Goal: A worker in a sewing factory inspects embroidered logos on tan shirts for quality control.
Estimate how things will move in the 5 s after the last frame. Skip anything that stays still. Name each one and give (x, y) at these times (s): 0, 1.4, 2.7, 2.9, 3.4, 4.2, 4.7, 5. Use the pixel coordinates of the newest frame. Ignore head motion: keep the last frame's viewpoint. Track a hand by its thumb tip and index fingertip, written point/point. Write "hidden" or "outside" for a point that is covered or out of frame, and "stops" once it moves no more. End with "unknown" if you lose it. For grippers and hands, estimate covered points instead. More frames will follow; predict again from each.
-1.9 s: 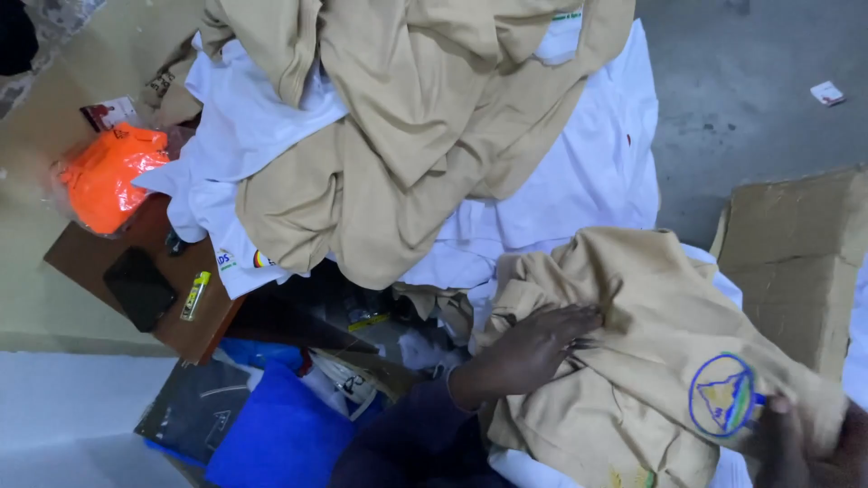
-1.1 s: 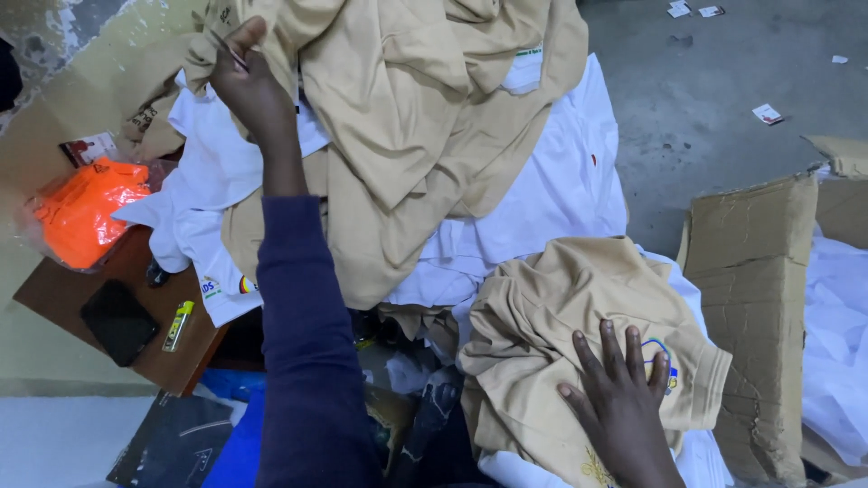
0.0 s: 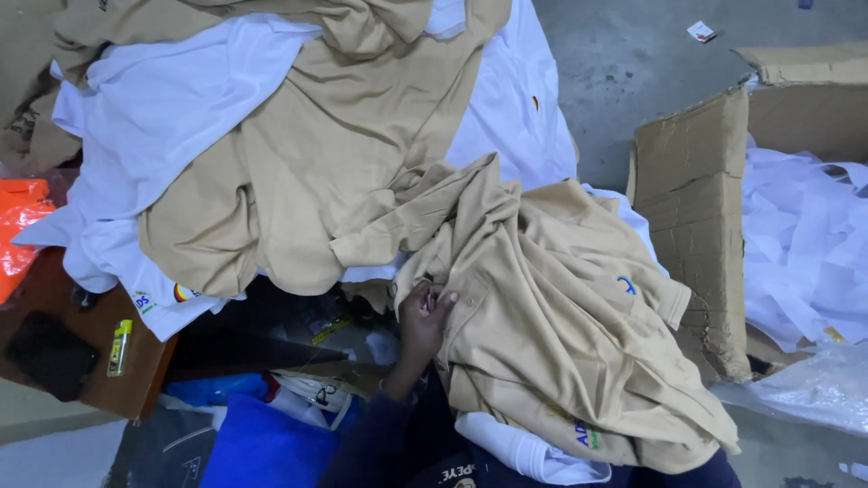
tan embroidered polo shirt: (536, 305) (533, 267) (517, 260) stops
small thread snips: (429, 301) (473, 319) (546, 389) (551, 379) (554, 372) (552, 365) (546, 359) (547, 355)
left hand: (463, 297)/(453, 277) (460, 321)/(482, 313) (547, 404)/(548, 345) (545, 403)/(545, 346) (539, 387)/(550, 350) (535, 378)/(547, 348) (529, 373)/(539, 344) (529, 364)/(536, 339)
right hand: (605, 371)/(587, 350) (651, 386)/(649, 346) (590, 371)/(572, 351) (597, 368)/(576, 346) (601, 370)/(587, 340) (608, 375)/(592, 339) (613, 371)/(584, 339) (611, 372)/(581, 338)

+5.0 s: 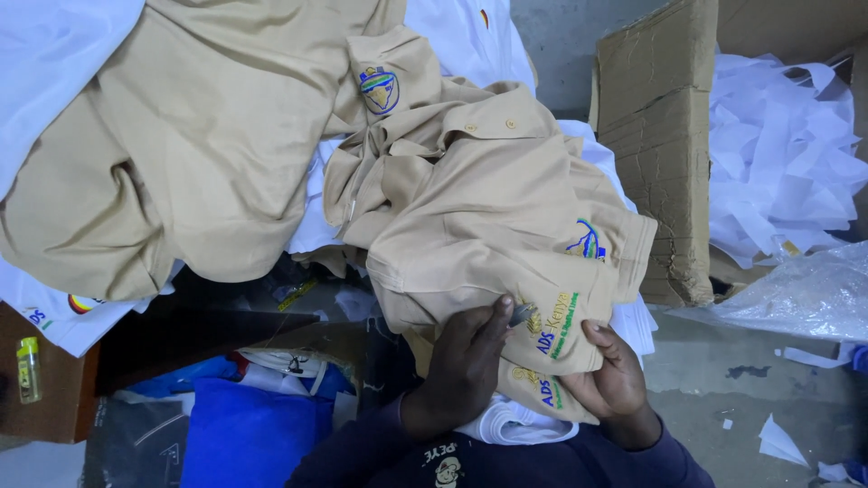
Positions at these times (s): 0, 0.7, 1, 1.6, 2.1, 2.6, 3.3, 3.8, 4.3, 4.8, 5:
left hand: (498, 325)/(504, 303) (499, 324)/(506, 302) (500, 330)/(514, 299) (506, 325)/(510, 296) (495, 319)/(497, 291) (500, 316)/(504, 293) (499, 319)/(509, 288) (494, 311)/(504, 285) (492, 312)/(502, 285) (507, 330)/(514, 296) (510, 325)/(512, 294)

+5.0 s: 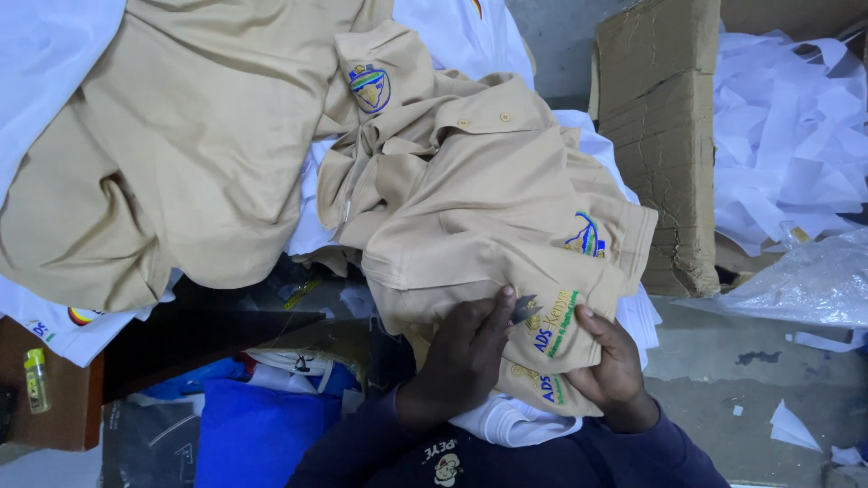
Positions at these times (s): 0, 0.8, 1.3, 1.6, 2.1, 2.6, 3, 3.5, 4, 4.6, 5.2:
small thread snips: (521, 310) (520, 313) (521, 312) (518, 312) (518, 314) (522, 314) (520, 312) (521, 321) (522, 321) (523, 323) (521, 328)
left hand: (507, 325)/(506, 294) (504, 326)/(506, 294) (507, 326)/(509, 295) (505, 326)/(512, 299) (502, 321)/(508, 298) (504, 330)/(510, 299) (502, 324)/(508, 297) (505, 334)/(512, 304) stops
right hand: (578, 310)/(542, 285) (578, 312)/(545, 286) (575, 312)/(543, 285) (576, 311)/(544, 285) (579, 316)/(548, 285) (547, 357)/(570, 310) (555, 368)/(571, 320) (560, 362)/(578, 316) (555, 363)/(572, 314) (556, 357)/(577, 313) (552, 356)/(575, 313)

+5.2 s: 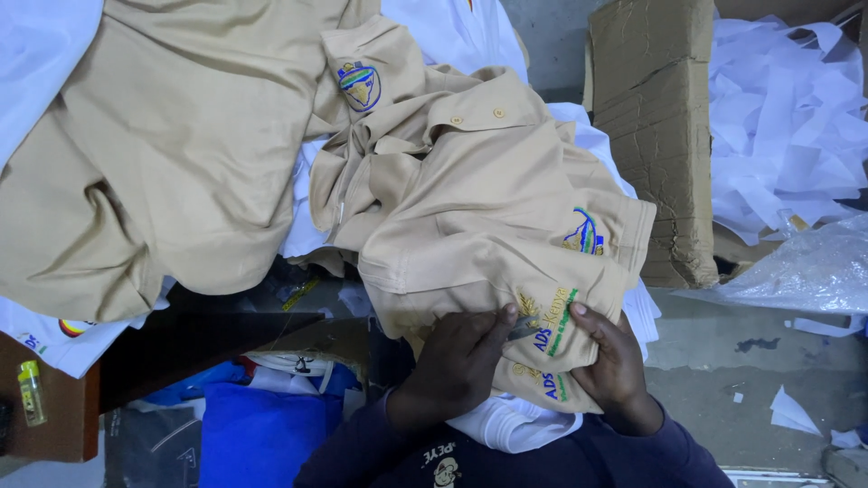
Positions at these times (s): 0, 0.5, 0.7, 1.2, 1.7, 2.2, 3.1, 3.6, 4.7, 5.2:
small thread snips: (521, 327) (524, 322) (523, 321) (518, 321) (517, 326) (518, 330) (521, 324) (534, 330) (545, 330) (545, 328)
left hand: (500, 338)/(514, 308) (500, 335)/(516, 305) (496, 338)/(516, 309) (505, 334)/(512, 305) (502, 336)/(509, 307) (495, 341)/(510, 309) (501, 339)/(514, 310) (513, 341)/(526, 306) (545, 347)/(547, 314) (541, 343)/(541, 314)
right hand: (553, 352)/(575, 308) (553, 353)/(575, 308) (554, 352)/(575, 308) (553, 351)/(571, 311) (553, 351)/(573, 309) (552, 350)/(573, 309) (549, 355)/(569, 310) (585, 304)/(578, 271) (577, 303)/(580, 274) (574, 303)/(577, 277)

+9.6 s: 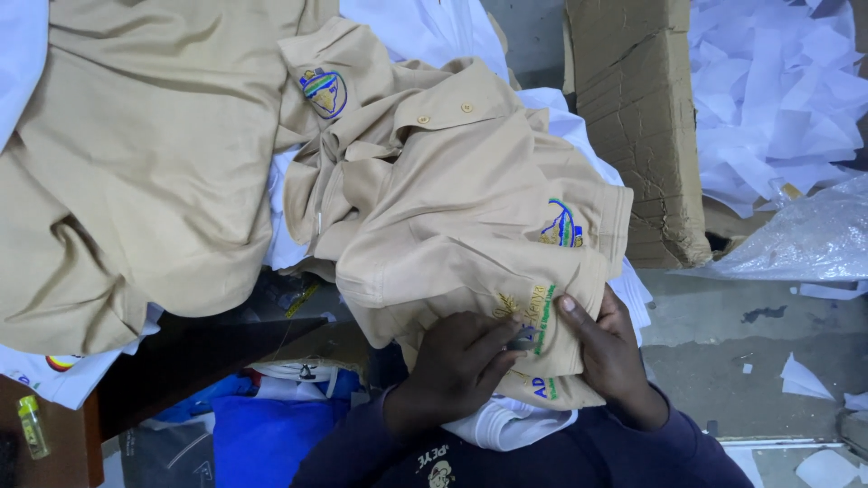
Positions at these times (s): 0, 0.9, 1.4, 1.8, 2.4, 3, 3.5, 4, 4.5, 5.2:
small thread snips: (519, 339) (533, 316) (510, 312) (495, 298) (393, 299) (490, 310) (495, 318) stops
left hand: (517, 353)/(516, 324) (524, 328)/(534, 298) (512, 326)/(521, 297) (500, 313)/(487, 261) (410, 278)/(399, 228) (504, 331)/(481, 273) (487, 332)/(490, 298) (489, 332)/(491, 296) (486, 326)/(488, 302) (493, 335)/(495, 302)
right hand: (563, 297)/(554, 270) (570, 309)/(552, 284) (574, 308)/(555, 279) (545, 324)/(534, 290) (561, 342)/(535, 292) (553, 360)/(559, 337) (562, 337)/(540, 292) (557, 338)/(530, 290) (567, 336)/(539, 295) (553, 337)/(530, 285)

